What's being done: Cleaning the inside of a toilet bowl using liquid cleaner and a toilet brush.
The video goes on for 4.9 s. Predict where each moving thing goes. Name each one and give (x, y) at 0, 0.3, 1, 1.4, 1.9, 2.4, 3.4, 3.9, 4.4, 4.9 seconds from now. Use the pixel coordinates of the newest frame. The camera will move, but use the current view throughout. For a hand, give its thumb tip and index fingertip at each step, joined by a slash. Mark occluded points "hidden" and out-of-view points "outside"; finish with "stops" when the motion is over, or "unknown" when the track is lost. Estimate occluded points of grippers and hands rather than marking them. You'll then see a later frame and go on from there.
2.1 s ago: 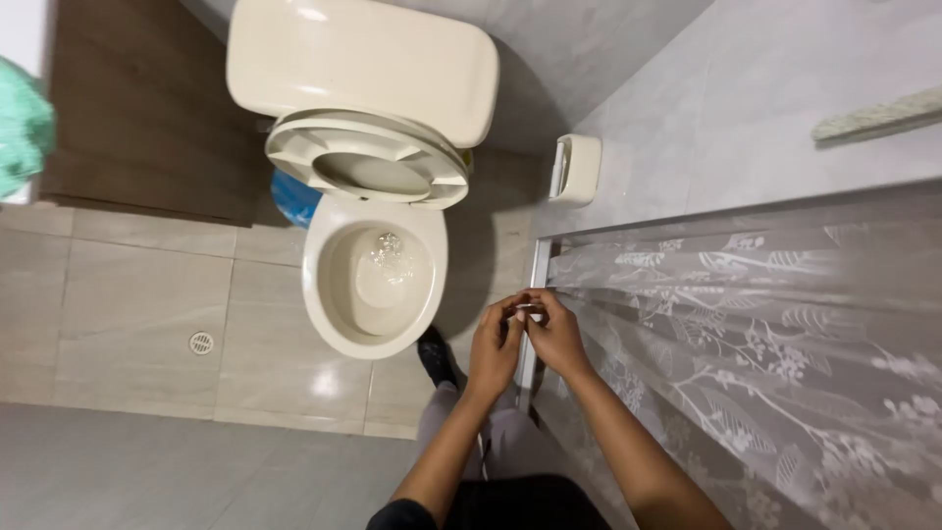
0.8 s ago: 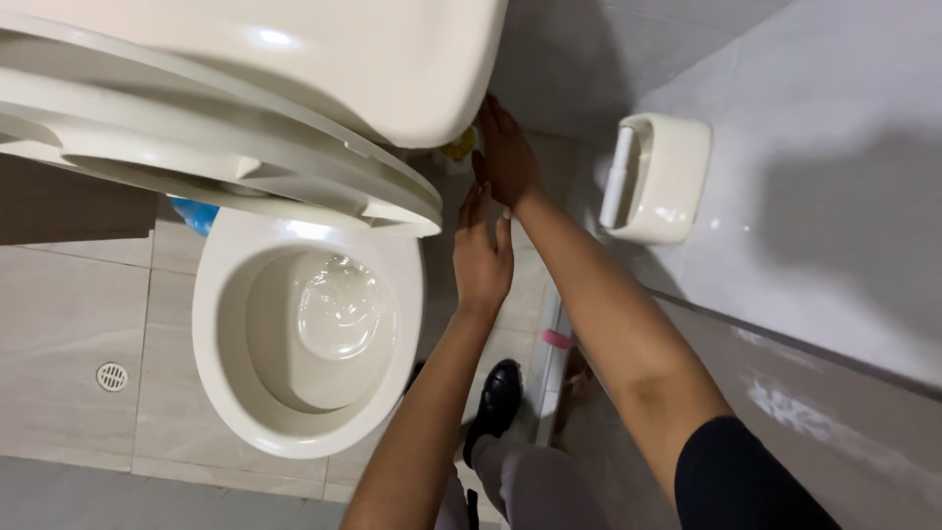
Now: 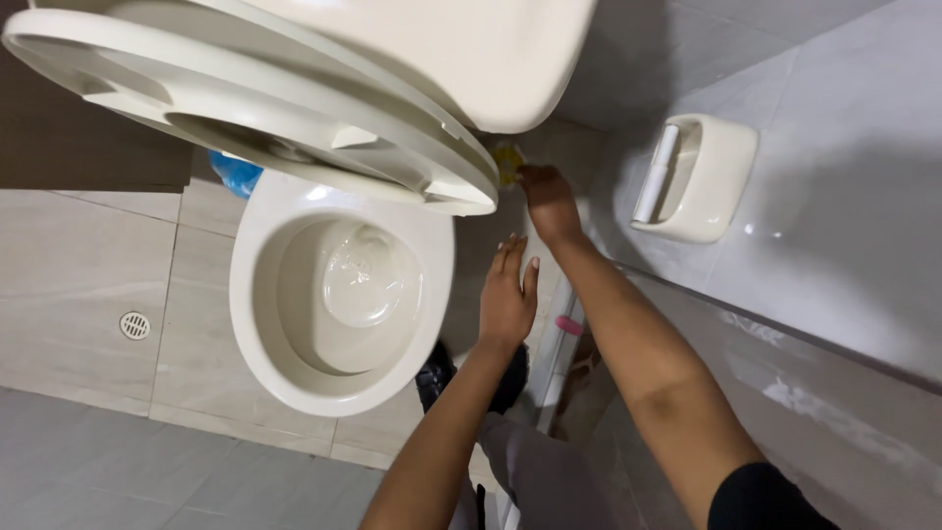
toilet brush in yellow holder: (508, 162) (504, 251) (373, 386) stops
left hand: (535, 261)/(526, 238) (526, 313)/(518, 292) (446, 480)/(445, 449) unknown
right hand: (518, 181)/(520, 176) (522, 263)/(525, 253) (464, 419)/(461, 405) unknown

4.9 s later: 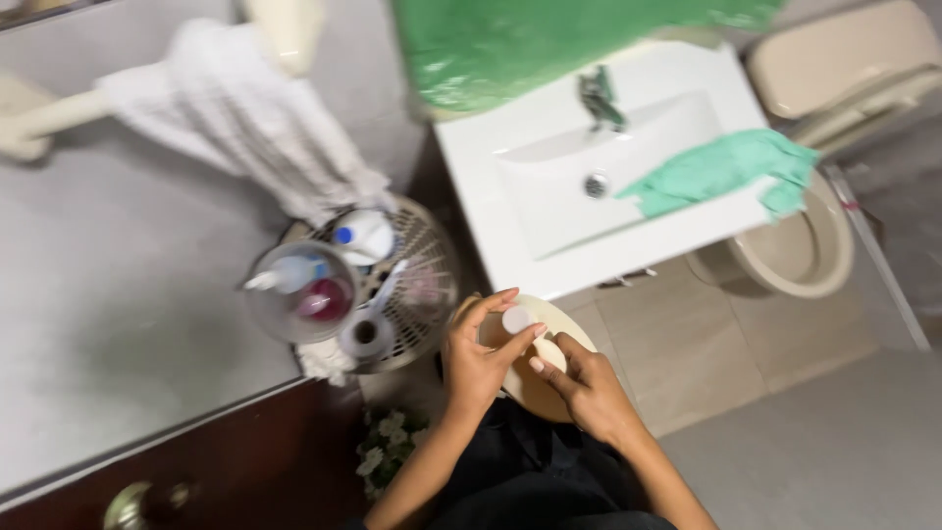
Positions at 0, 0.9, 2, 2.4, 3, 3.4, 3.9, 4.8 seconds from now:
beige cleaner jug: (542, 361) outside outside outside outside outside outside outside
white jug cap: (515, 319) hidden outside outside outside outside outside outside
left hand: (542, 333)/(515, 292) outside outside outside outside outside outside outside
right hand: (537, 362)/(540, 370) outside outside outside outside outside outside outside

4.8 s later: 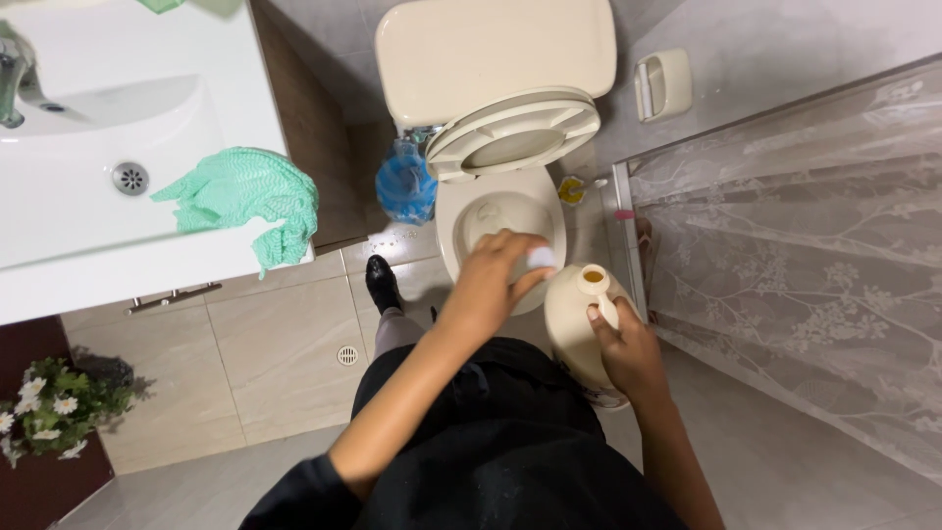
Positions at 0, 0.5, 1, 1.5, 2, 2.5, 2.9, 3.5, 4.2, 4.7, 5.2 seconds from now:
beige cleaner jug: (586, 327) (596, 337) (563, 346) (330, 442) outside outside outside outside outside outside outside
white jug cap: (540, 259) (574, 288) (559, 282) (487, 326) (276, 367) (17, 452) outside stops
left hand: (550, 275)/(548, 244) (579, 303)/(586, 286) (570, 312)/(569, 254) (393, 391)/(407, 368) outside outside outside outside outside outside outside
right hand: (590, 308)/(598, 315) (580, 325)/(588, 328) (560, 328)/(570, 325) (467, 378)/(476, 364) (126, 460)/(151, 453) outside outside outside outside outside outside

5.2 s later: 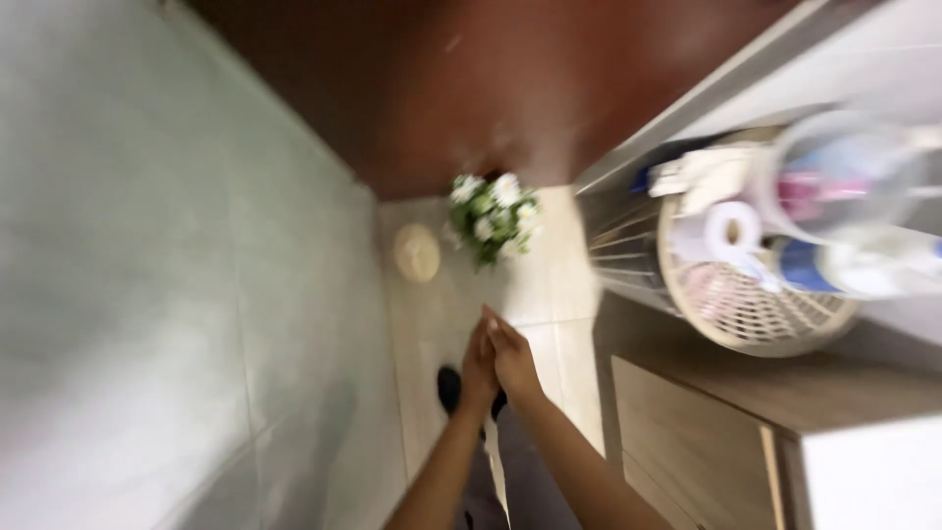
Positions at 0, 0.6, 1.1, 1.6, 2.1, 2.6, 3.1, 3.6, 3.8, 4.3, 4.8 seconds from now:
white bleach bottle with blue label: (854, 265) (854, 265) (847, 313) outside outside outside outside outside outside outside outside
left hand: (496, 333)/(486, 315) (800, 519)/(806, 488) outside outside unknown
right hand: (499, 319)/(497, 302) outside/(921, 377) outside outside unknown

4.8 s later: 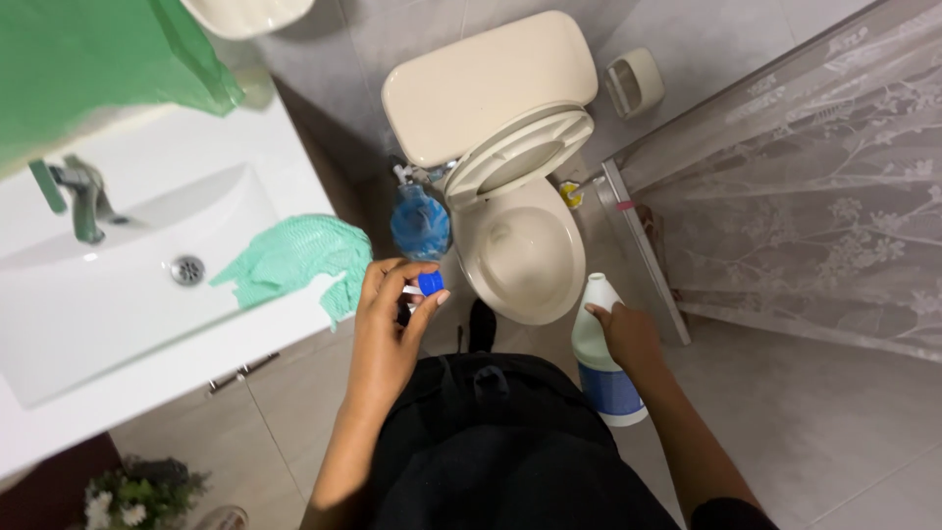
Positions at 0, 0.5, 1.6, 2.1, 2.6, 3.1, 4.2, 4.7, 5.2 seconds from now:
white bleach bottle with blue label: (608, 353) (620, 323) (410, 367) outside outside outside outside outside outside
blue bottle cap: (431, 283) (433, 296) (407, 337) (219, 482) outside outside outside outside outside
left hand: (447, 293)/(435, 264) (453, 305)/(437, 281) (374, 390)/(356, 368) outside outside outside outside outside outside
right hand: (587, 305)/(615, 330) (593, 281)/(622, 294) (394, 385)/(424, 366) outside outside outside outside outside outside

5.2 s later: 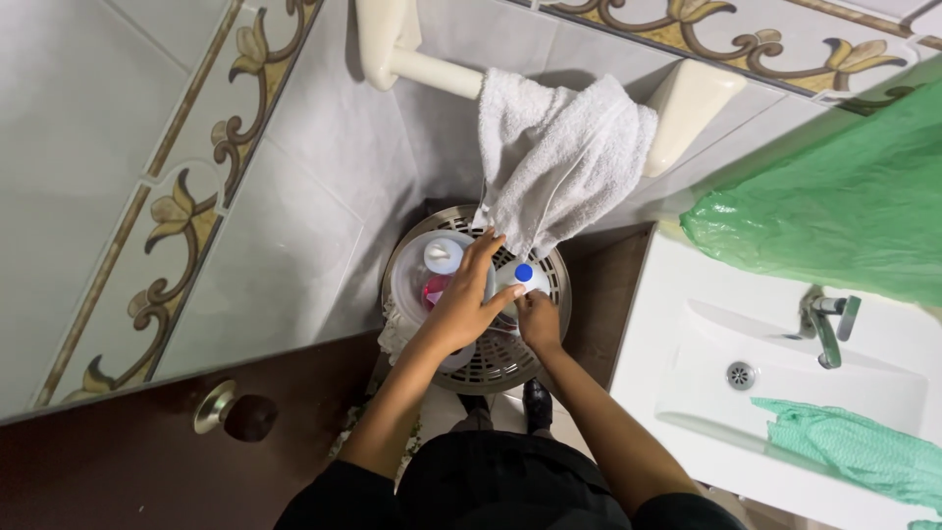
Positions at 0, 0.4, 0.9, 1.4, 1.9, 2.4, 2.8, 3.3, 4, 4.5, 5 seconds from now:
white hand towel: (559, 155) (559, 155) (545, 134) (546, 132) (539, 139) (539, 139) hidden hidden hidden hidden hidden
left hand: (523, 287)/(503, 234) (534, 226)/(481, 163) (520, 182)/(516, 162) (525, 166)/(520, 177) (536, 249)/(477, 201) outside outside outside outside outside outside
right hand: (517, 291)/(521, 302) (557, 224)/(625, 199) (556, 193)/(552, 184) (561, 185)/(553, 199) (594, 283)/(646, 261) outside outside outside outside outside outside

